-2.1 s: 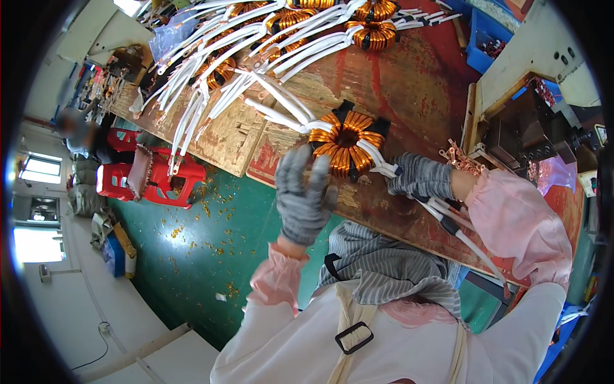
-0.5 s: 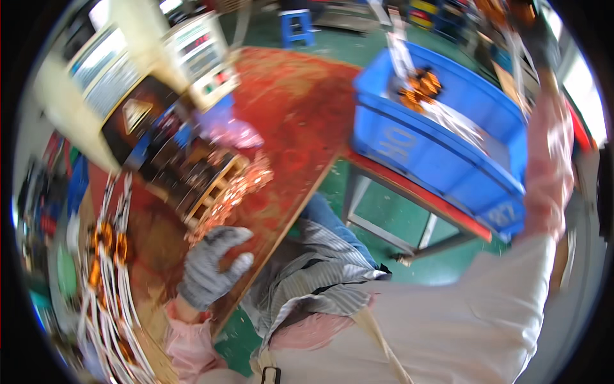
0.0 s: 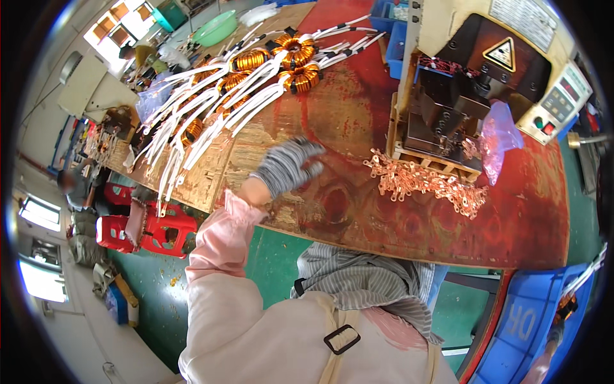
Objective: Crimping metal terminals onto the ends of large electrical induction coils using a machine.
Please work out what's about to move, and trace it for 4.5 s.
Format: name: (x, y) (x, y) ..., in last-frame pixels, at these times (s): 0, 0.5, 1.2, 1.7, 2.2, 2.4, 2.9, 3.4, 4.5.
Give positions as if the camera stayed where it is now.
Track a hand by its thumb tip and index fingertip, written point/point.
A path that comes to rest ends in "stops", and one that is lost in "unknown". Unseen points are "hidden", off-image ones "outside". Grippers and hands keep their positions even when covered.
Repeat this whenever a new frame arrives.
copper toroidal coil with white leads: (296, 51) (293, 52) (277, 107) (278, 146) (247, 164) (235, 203) (328, 158) (321, 143) (335, 141)
left hand: (319, 170)/(321, 152) (267, 81)/(256, 72) (216, 136)/(212, 128) (286, 180)/(279, 145) (239, 183)/(234, 145) (215, 217)/(214, 180) (286, 154)/(312, 133) (358, 192)/(376, 156) (360, 211)/(379, 152)

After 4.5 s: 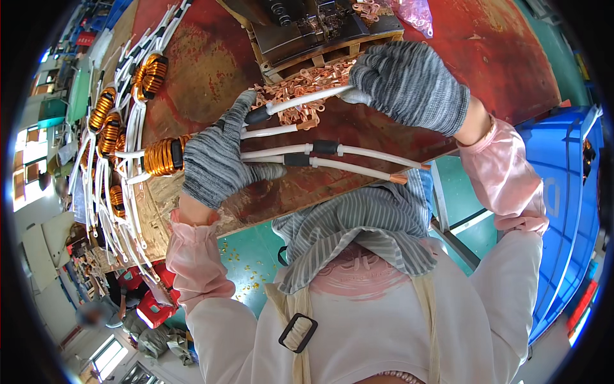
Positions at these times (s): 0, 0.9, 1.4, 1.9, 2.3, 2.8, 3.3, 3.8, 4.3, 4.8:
copper toroidal coil with white leads: (167, 156) (180, 148) (184, 147) (185, 148) (169, 159) (172, 161) (149, 150) (144, 131) (165, 108) (176, 103)
copper ring terminal: hidden hidden hidden (360, 88) (354, 86) (365, 84) (312, 67) (316, 48) (317, 30) (313, 21)
left hand: (278, 172)/(251, 93) (340, 91)/(349, 74) (340, 89)/(347, 63) (341, 101)/(343, 82) (335, 104)/(336, 84) (182, 167)/(157, 145) (161, 153)/(141, 139) (236, 95)/(242, 70) (243, 68)/(261, 48) (230, 69)/(237, 53)
right hand: (354, 96)/(363, 77) (350, 90)/(349, 77) (366, 93)/(359, 81) (384, 91)/(368, 80) (380, 92)/(365, 82) (379, 82)/(373, 78) (329, 63)/(325, 58) (330, 43)/(325, 39) (332, 25)/(328, 15) (323, 10)/(319, 10)

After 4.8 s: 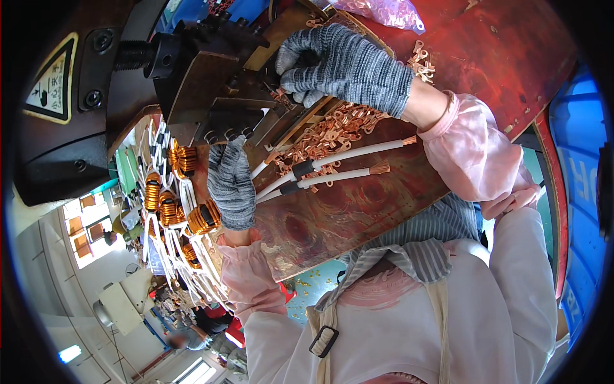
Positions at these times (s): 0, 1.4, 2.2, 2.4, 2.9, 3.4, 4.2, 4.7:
copper toroidal coil with white leads: (204, 217) (198, 236) (196, 244) (195, 228) (204, 227) (217, 226) (216, 222) (209, 230)
copper ring terminal: (281, 94) (316, 192) (343, 280) (355, 247) (365, 194) (403, 187) (402, 184) (398, 185)
copper ring terminal: hidden hidden hidden hidden hidden (325, 172) (311, 167) (293, 157)
left hand: (238, 157)/(238, 139) (266, 203)/(258, 199) (272, 255)/(279, 244) (275, 239)/(290, 225) (288, 197)/(293, 181) (307, 189)/(308, 169) (314, 183)/(301, 156) (279, 185)/(272, 166)
right hand: (283, 81)/(282, 75) (309, 141)/(312, 131) (334, 163)/(332, 153) (338, 163)/(331, 157) (349, 156)/(337, 147) (340, 172)/(330, 159) (326, 163)/(317, 154) (307, 149)/(298, 138)

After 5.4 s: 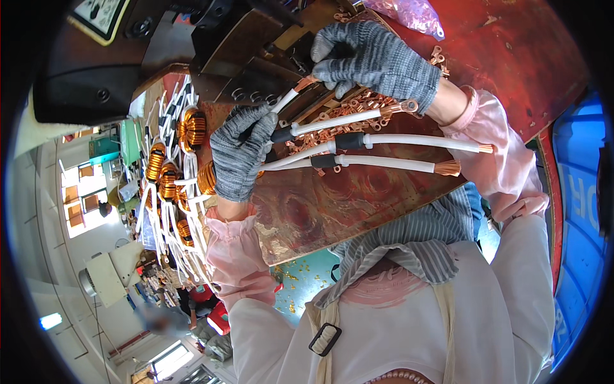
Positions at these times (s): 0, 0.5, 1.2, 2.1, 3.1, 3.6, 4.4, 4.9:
copper toroidal coil with white leads: (208, 179) (208, 175) (206, 175) (241, 223) (240, 228) (219, 223) (230, 218) (229, 219)
copper ring terminal: (401, 108) (385, 98) (384, 104) (396, 224) (373, 181) (341, 199) hidden hidden
copper ring terminal: (306, 83) (299, 73) (306, 69) (290, 179) (324, 203) (281, 204) hidden hidden
left hand: (270, 120)/(269, 111) (260, 117)/(262, 114) (264, 113)/(265, 114) (266, 205)/(269, 194) (231, 221)/(220, 195) (316, 175)/(323, 161) (312, 144)/(316, 133) (321, 153)/(330, 138)
right hand: (318, 72)/(314, 63) (306, 62)/(309, 56) (322, 29)/(340, 25) (404, 190)/(397, 173) (380, 153)/(349, 141) (357, 167)/(326, 158) (374, 119)/(369, 103) (376, 119)/(370, 109)

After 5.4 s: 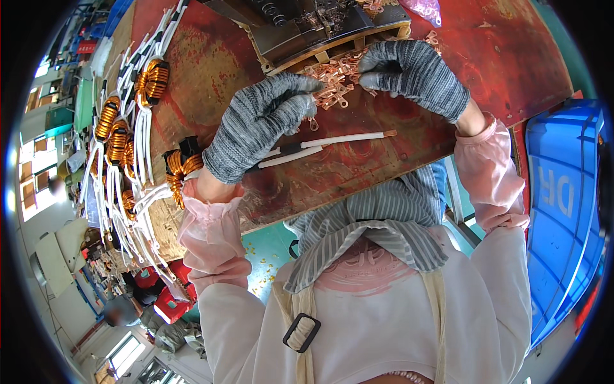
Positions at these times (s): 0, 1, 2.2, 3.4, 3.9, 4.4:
copper toroidal coil with white leads: (184, 173) (174, 169) (182, 119) hidden hidden (192, 143)
copper ring terminal: hidden (259, 146) (259, 92) (242, 107) hidden hidden
copper ring terminal: (357, 77) (325, 93) (310, 19) (292, 25) (300, 30) (327, 218)
left hand: (306, 105)/(318, 91) (271, 120)/(285, 92) (244, 65)/(248, 49) (227, 68)/(228, 57) (234, 72)/(238, 54) (275, 168)/(291, 152)
right hand: (367, 80)/(365, 70) (339, 88)/(329, 79) (328, 9)/(318, 5) outside (363, 56)/(373, 43) (380, 134)/(391, 123)

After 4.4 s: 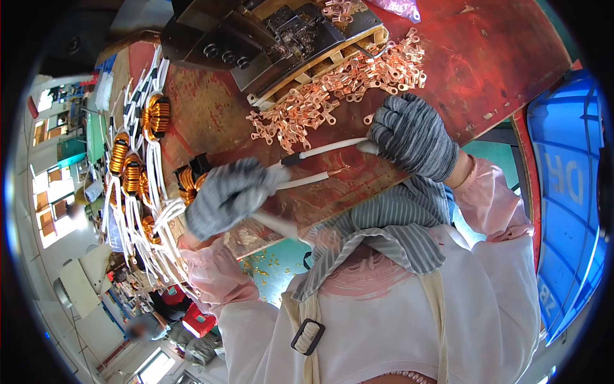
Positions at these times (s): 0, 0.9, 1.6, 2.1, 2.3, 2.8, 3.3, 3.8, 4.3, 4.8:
copper toroidal coil with white leads: (194, 182) (196, 200) (204, 201) (207, 203) (205, 200) (200, 201) (195, 189) (179, 200) (176, 186) hidden
copper ring terminal: (338, 172) hidden hidden hidden hidden hidden (324, 141) (302, 151) hidden hidden
copper ring terminal: (321, 237) (341, 128) (343, 140) (345, 141) (346, 141) (341, 140) (333, 117) (310, 123) (278, 94) (255, 94)
copper ring terminal: hidden hidden (383, 104) (364, 94) (367, 96) (352, 92) (339, 75) (306, 80) (282, 50) (278, 45)
left hand: (268, 197)/(282, 179) (333, 107)/(337, 84) (339, 102)/(339, 90) (347, 108)/(344, 92) (346, 111)/(343, 93) (337, 104)/(338, 88) (218, 179)/(212, 172) (268, 138)/(274, 115) (242, 100)/(247, 77) (226, 100)/(230, 88)
right hand: (370, 147)/(380, 133) (376, 124)/(363, 111) (400, 111)/(389, 101) (380, 87)/(370, 85) (384, 86)/(370, 87) (372, 85)/(354, 84) (352, 61)/(341, 64) (315, 72)/(308, 70) (297, 47)/(289, 34) (290, 34)/(282, 25)

